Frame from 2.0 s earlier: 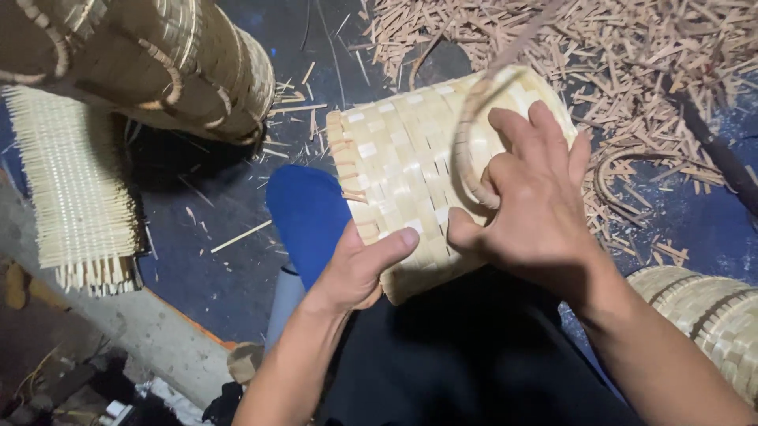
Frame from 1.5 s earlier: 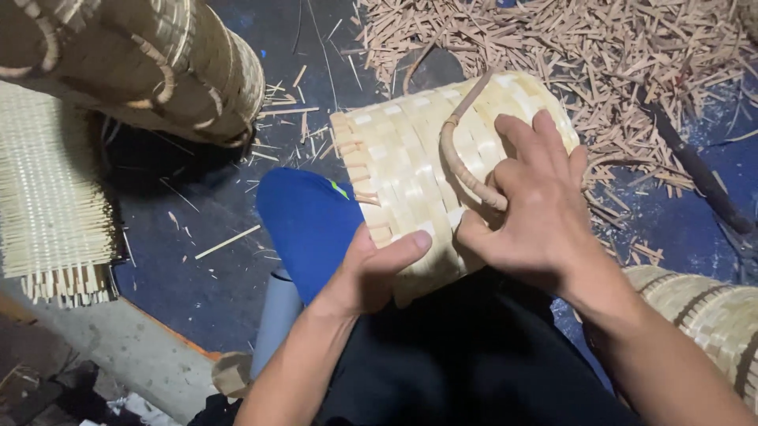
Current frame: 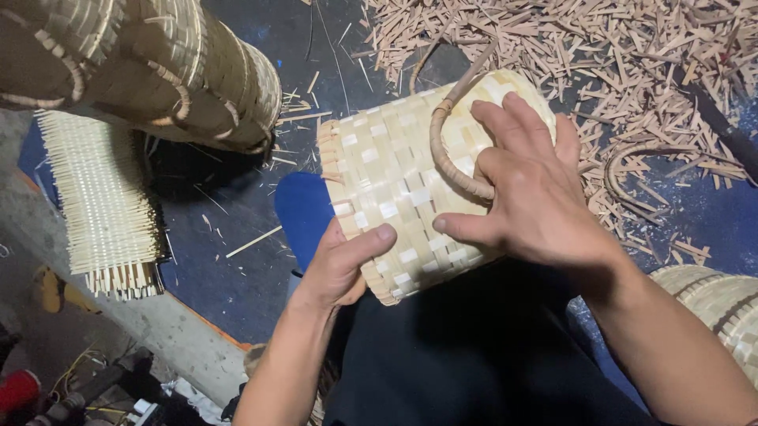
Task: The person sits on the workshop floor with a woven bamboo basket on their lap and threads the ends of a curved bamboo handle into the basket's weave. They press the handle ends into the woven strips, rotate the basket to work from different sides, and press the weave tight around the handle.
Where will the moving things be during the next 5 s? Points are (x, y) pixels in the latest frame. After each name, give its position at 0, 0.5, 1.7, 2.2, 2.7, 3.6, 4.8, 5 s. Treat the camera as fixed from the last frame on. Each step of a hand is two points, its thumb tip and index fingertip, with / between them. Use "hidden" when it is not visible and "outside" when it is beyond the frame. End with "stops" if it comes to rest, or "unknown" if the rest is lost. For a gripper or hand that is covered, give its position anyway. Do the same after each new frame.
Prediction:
woven bamboo basket: (429, 180) (419, 165) (430, 174) (428, 177) (422, 175) (417, 166) (440, 179) (434, 183)
curved bamboo handle: (436, 133) (459, 114) (491, 136) (477, 136) (481, 131) (484, 199) (669, 219) (545, 233)
left hand: (392, 234)/(407, 183) (378, 214)/(391, 170) (390, 241)/(409, 189) (387, 230)/(399, 192) (386, 227)/(400, 189) (380, 222)/(389, 185) (371, 244)/(394, 189) (382, 245)/(395, 190)
right hand: (444, 228)/(494, 196) (432, 229)/(469, 172) (442, 228)/(461, 177) (429, 238)/(457, 181) (445, 235)/(461, 167) (441, 254)/(430, 221) (520, 175)/(523, 128) (502, 184)/(512, 134)

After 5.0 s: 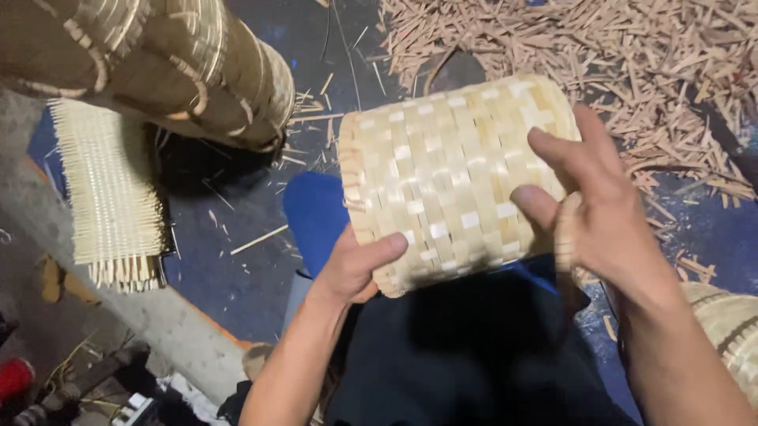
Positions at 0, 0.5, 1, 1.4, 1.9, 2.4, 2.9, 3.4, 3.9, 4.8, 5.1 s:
woven bamboo basket: (456, 182) (458, 197) (480, 175) (470, 170) (483, 161) (473, 160) (469, 160) (463, 162) (474, 163) (458, 170) (458, 169)
curved bamboo handle: (566, 237) (681, 266) (751, 190) (589, 216) (549, 277) (605, 306) (555, 303) (556, 297) (613, 277) (527, 261) (526, 256)
left hand: (403, 242)/(415, 188) (343, 203)/(398, 178) (357, 118)/(399, 108) (408, 210)/(434, 172) (423, 222)/(447, 174) (424, 215)/(441, 173) (423, 223)/(441, 183) (425, 224)/(439, 180) (407, 209)/(428, 168) (389, 225)/(447, 169) (388, 224)/(445, 172)
right hand: (525, 186)/(537, 138) (621, 175)/(607, 145) (644, 98)/(604, 66) (568, 133)/(567, 98) (521, 214)/(528, 189) (526, 215)/(505, 193) (491, 231)/(475, 200) (488, 221)/(467, 203) (579, 189)/(584, 160) (496, 197)/(506, 136) (493, 201)/(506, 138)

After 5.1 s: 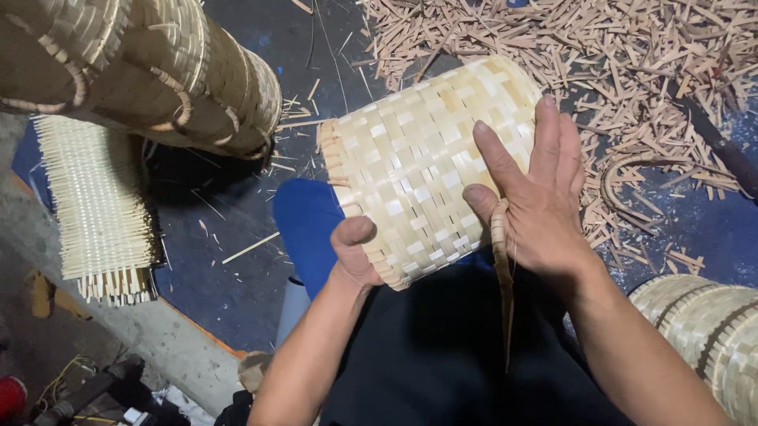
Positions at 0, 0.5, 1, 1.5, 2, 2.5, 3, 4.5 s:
woven bamboo basket: (431, 168) (435, 170) (483, 189) (475, 171) (468, 170) (514, 165) (459, 165) (353, 193)
curved bamboo handle: (501, 251) (505, 248) (689, 142) (655, 108) (644, 100) (680, 108) (737, 121) hidden
left hand: (363, 224)/(420, 172) (385, 216)/(409, 171) (403, 262)/(418, 205) (386, 200)/(409, 163) (389, 209)/(408, 170) (412, 261)/(423, 223) (356, 212)/(362, 158) (234, 196)/(248, 184)
right hand: (467, 198)/(477, 135) (471, 197)/(478, 137) (624, 85)/(594, 72) (565, 94)/(545, 99) (552, 100)/(527, 100) (591, 72)/(542, 82) (637, 71)/(555, 87) (447, 147)/(439, 115)

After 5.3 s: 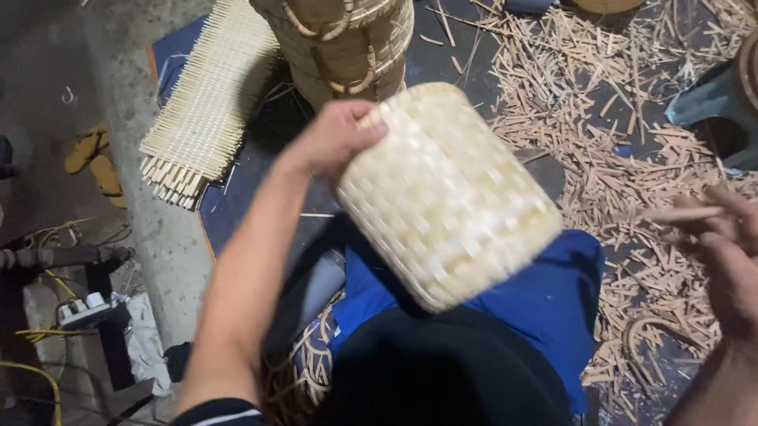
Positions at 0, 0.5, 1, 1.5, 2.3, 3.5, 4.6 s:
woven bamboo basket: (448, 195) (412, 181) (461, 226) (472, 236) (475, 229) (471, 224) (473, 231)
curved bamboo handle: (711, 213) (722, 229) outside (520, 124) (519, 122) (572, 98) (520, 131)
left hand: (387, 128)/(394, 119) (335, 111)/(347, 113) (462, 139)/(478, 125) (478, 175)/(475, 120) (478, 185)/(458, 112) (463, 244)/(455, 217) (476, 251)/(448, 217)
right hand: (711, 237)/(707, 191) (723, 242)/(716, 232) (747, 177)/(741, 136) (524, 133)/(503, 120) (520, 127)/(507, 110) (586, 100)/(576, 104) (517, 140)/(503, 132)

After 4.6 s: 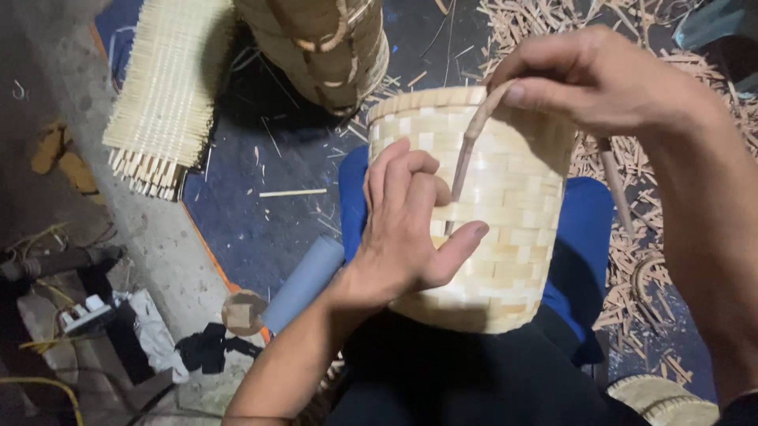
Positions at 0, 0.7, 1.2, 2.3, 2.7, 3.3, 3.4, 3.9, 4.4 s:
woven bamboo basket: (469, 211) (471, 208) (479, 207) (479, 222) (496, 219) (504, 200) (505, 202) (501, 206) (493, 216)
curved bamboo handle: (512, 86) (525, 87) (530, 87) (532, 85) (521, 86) (529, 81) (533, 71) (496, 58) (488, 68)
left hand: (474, 232)/(438, 198) (482, 281)/(447, 239) (482, 265)/(454, 236) (483, 117)/(494, 71) (479, 103)/(493, 79) (497, 71)/(500, 66) (509, 65)/(513, 60) (456, 51)/(496, 74) (445, 70)/(488, 86)
right hand: (509, 98)/(492, 89) (525, 95)/(507, 89) (529, 96)/(512, 93) (549, 114)/(517, 79) (564, 164)/(535, 94) (537, 173)/(539, 84) (534, 156)/(544, 76) (510, 83)/(526, 60) (510, 91)/(526, 63)

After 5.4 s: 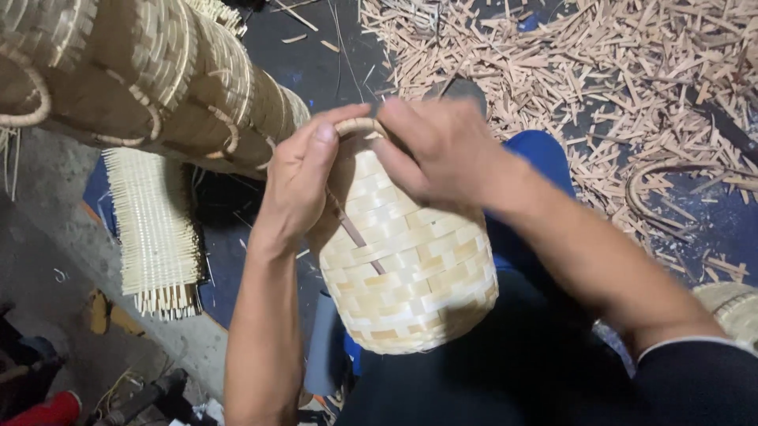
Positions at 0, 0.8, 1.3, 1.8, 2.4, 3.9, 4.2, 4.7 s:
woven bamboo basket: (405, 243) (413, 235) (433, 187) (451, 214) (445, 216) (435, 213) (401, 208) (305, 291)
curved bamboo handle: (358, 124) (392, 139) (314, 153) (333, 262) (351, 237) (341, 245) (303, 265) hidden
left hand: (328, 126)/(362, 112) (368, 131)/(388, 114) (285, 170)/(299, 142) (356, 261)/(348, 224) (370, 223)/(367, 215) (359, 259)/(340, 215) (309, 299)/(271, 255) (196, 248)/(206, 246)
right hand: (379, 138)/(392, 124) (401, 154)/(432, 163) (452, 101)/(429, 69) (438, 158)/(402, 119) (417, 180)/(382, 135) (412, 166)/(387, 129) (437, 71)/(427, 91) (338, 188)/(323, 152)

